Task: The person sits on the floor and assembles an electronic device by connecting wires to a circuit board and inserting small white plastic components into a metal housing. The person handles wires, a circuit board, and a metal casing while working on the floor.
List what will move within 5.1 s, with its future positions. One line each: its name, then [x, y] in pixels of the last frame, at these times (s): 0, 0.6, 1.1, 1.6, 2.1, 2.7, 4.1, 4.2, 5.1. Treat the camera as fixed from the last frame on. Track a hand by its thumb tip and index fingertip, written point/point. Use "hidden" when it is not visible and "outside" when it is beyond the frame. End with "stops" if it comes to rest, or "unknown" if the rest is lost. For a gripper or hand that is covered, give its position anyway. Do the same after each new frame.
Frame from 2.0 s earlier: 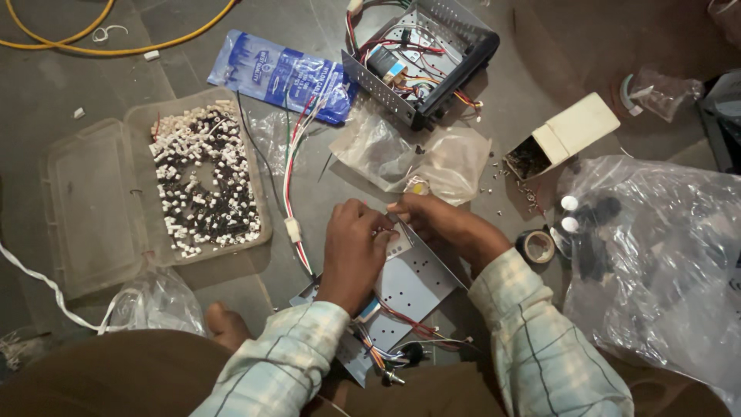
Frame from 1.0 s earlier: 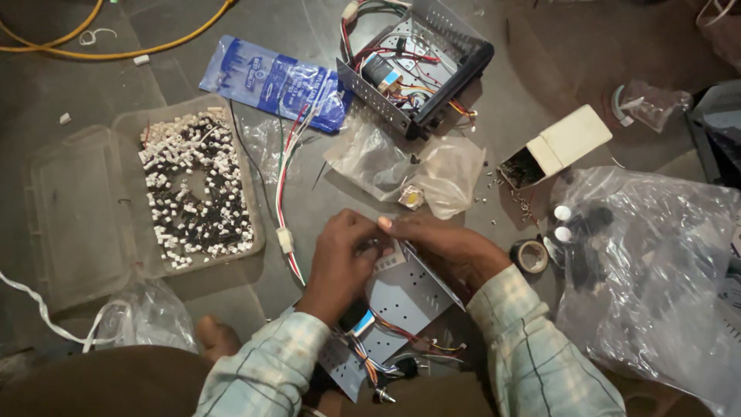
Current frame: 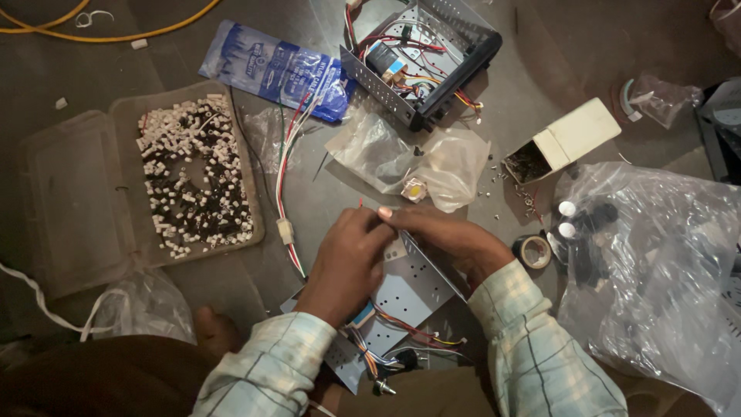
left hand: [376, 253]/[393, 231] [384, 244]/[394, 230] [382, 245]/[392, 234] [384, 249]/[367, 209] [370, 252]/[368, 199] [379, 247]/[371, 200] [380, 251]/[379, 205] stops

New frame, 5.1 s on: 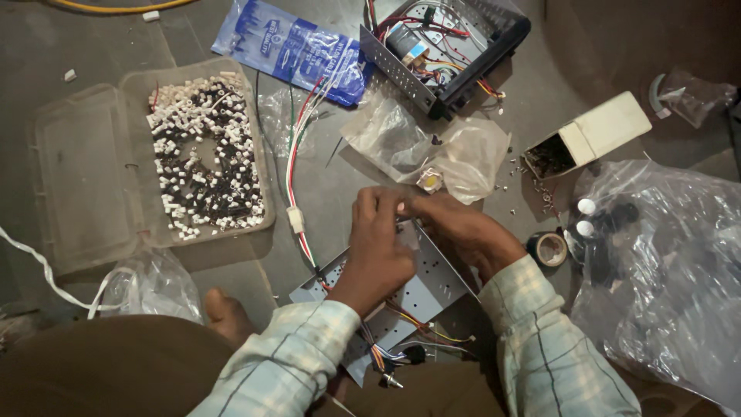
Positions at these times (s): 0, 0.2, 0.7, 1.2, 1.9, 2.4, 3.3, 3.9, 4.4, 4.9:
left hand: [397, 240]/[400, 196] [393, 242]/[404, 194] [392, 237]/[406, 194] [393, 240]/[406, 194] [398, 240]/[405, 195] [389, 231]/[390, 206] [399, 237]/[396, 223] [396, 240]/[401, 221] [393, 241]/[401, 223] [391, 242]/[391, 216]

